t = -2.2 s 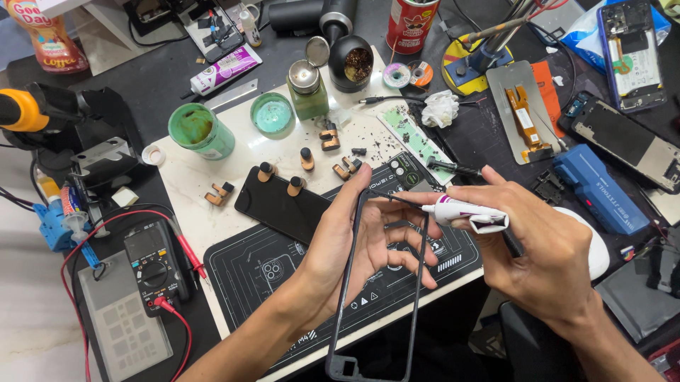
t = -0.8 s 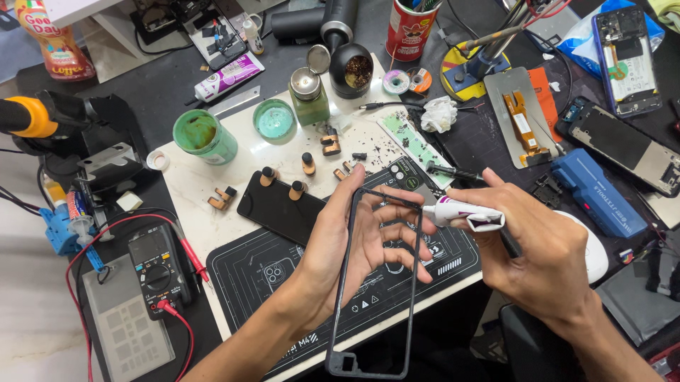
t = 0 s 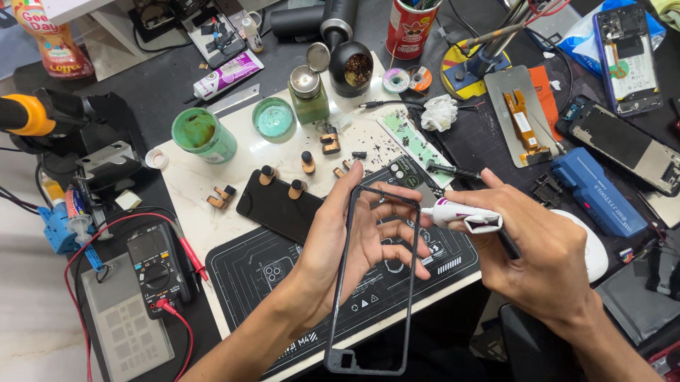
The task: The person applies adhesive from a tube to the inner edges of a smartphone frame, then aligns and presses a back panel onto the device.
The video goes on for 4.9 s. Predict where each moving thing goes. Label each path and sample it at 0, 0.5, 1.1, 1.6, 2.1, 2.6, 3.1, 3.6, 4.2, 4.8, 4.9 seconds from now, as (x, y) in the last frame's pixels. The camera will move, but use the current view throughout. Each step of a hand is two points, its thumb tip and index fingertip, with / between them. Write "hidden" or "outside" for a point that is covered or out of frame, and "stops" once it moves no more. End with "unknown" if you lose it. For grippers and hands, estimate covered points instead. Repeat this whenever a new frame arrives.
black smartphone frame: (377, 281) (374, 277) (372, 273) (371, 270) (370, 269) (369, 267) (366, 262) (364, 257) (362, 253) (360, 246) (360, 245)
crumpled white and purple adhesive tube: (463, 216) (461, 218) (459, 221) (457, 223) (454, 225) (453, 228) (449, 235) (446, 239) (443, 242) stops
left hand: (351, 161)/(418, 198) (349, 161)/(414, 197) (349, 160)/(414, 196) (347, 157)/(411, 192) (343, 156)/(409, 190) (339, 155)/(401, 184) (333, 155)/(396, 181) (327, 152)/(391, 176) (325, 150)/(387, 172) (320, 145)/(381, 167) (321, 145)/(382, 168)
right hand: (468, 223)/(459, 195) (463, 226)/(451, 198) (457, 229)/(448, 204) (458, 233)/(445, 205) (453, 233)/(442, 210) (452, 237)/(438, 210) (445, 242)/(438, 222) (448, 242)/(436, 224) (449, 246)/(436, 231) (442, 247)/(431, 230) (440, 246)/(429, 230)

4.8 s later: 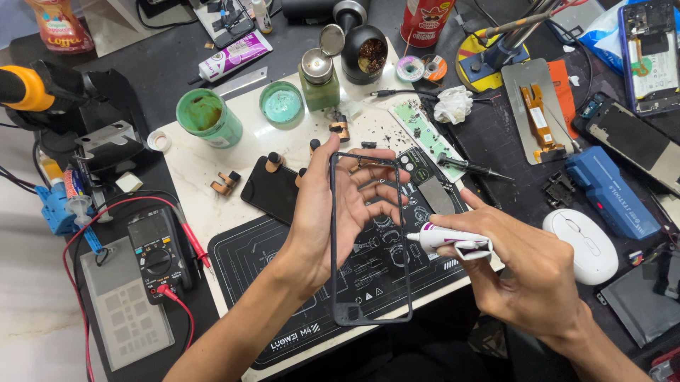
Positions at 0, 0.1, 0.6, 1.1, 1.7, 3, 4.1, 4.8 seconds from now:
black smartphone frame: (369, 239) (369, 238) (366, 231) (364, 228) (359, 224) (353, 215) (344, 204) (339, 201)
crumpled white and purple adhesive tube: (453, 240) (453, 240) (449, 242) (448, 245) (448, 249) (448, 254) (446, 256) (449, 261)
left hand: (332, 133)/(393, 158) (333, 133)/(394, 159) (326, 133)/(388, 153) (323, 129)/(381, 147) (318, 127)/(376, 144) (303, 124)/(360, 136) (284, 121)/(344, 124) (275, 121)/(335, 121)
right hand: (453, 243)/(444, 226) (452, 243)/(442, 225) (448, 246)/(437, 224) (449, 248)/(437, 227) (443, 251)/(436, 230) (452, 255)/(441, 239) (449, 259)/(437, 243) (445, 262)/(438, 238)

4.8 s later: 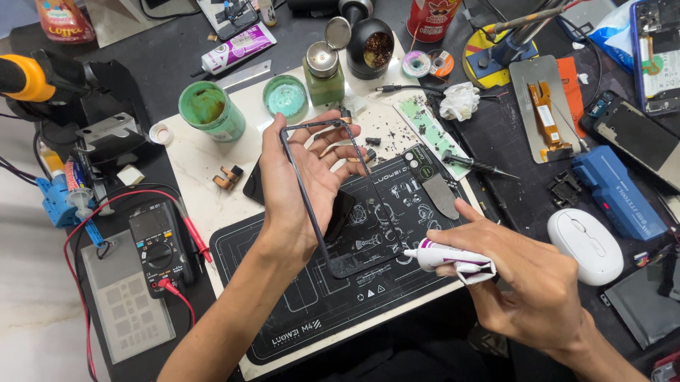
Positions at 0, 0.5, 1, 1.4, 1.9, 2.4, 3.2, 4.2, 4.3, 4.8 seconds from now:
crumpled white and purple adhesive tube: (453, 259) (452, 262) (450, 265) (448, 267) (446, 269) (443, 271) (439, 276) stops
right hand: (449, 261)/(442, 236) (446, 266)/(438, 236) (443, 267)/(433, 235) (444, 268)/(431, 237) (446, 270)/(431, 238) (443, 269)/(426, 240) (446, 273)/(423, 242) (446, 279)/(421, 246) (445, 279)/(420, 247) (443, 275)/(419, 244)

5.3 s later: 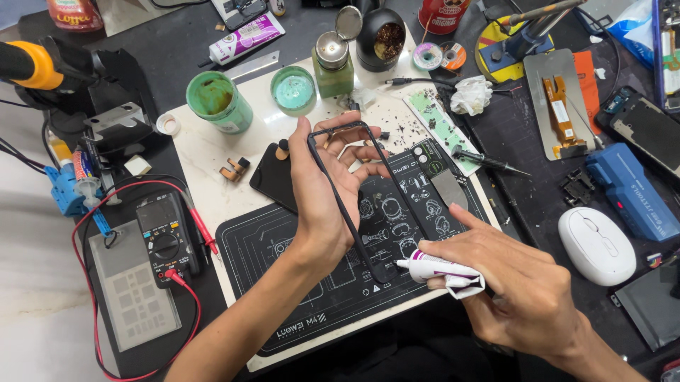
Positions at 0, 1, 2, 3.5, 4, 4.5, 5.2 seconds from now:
right hand: (448, 269)/(429, 238) (447, 272)/(425, 238) (437, 282)/(425, 247) (452, 275)/(430, 243) (451, 274)/(429, 241) (437, 279)/(423, 247) (442, 275)/(427, 246)

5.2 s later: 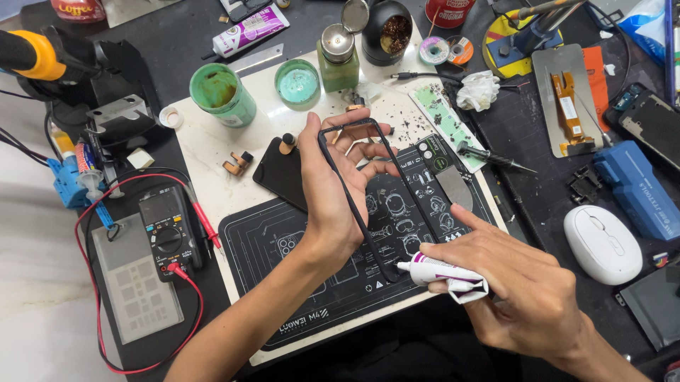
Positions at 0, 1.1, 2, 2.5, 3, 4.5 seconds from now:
left hand: (310, 118)/(366, 115) (303, 115)/(361, 112) (312, 118)/(368, 115) (311, 118)/(367, 115) (307, 119)/(362, 113) (324, 124)/(379, 125)

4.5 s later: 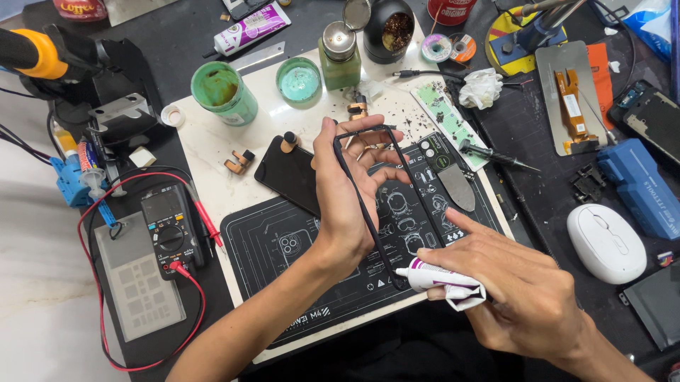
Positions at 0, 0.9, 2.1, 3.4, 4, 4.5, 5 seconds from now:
black smartphone frame: (389, 206) (397, 215) (407, 226) (415, 237) (422, 243) (425, 249) (429, 253)
crumpled white and purple adhesive tube: (444, 280) (446, 281) (449, 277) (452, 272) (455, 271) (457, 268) (459, 265)
left hand: (325, 122)/(380, 124) (333, 130)/(390, 130) (344, 138)/(401, 140) (355, 148)/(413, 152) (363, 152)/(420, 157) (370, 159)/(426, 164) (376, 162)/(432, 169)
right hand: (450, 280)/(427, 245) (449, 278)/(430, 244) (456, 272)/(432, 240) (453, 270)/(437, 237) (454, 268)/(441, 236) (456, 263)/(444, 234) (456, 262)/(446, 232)

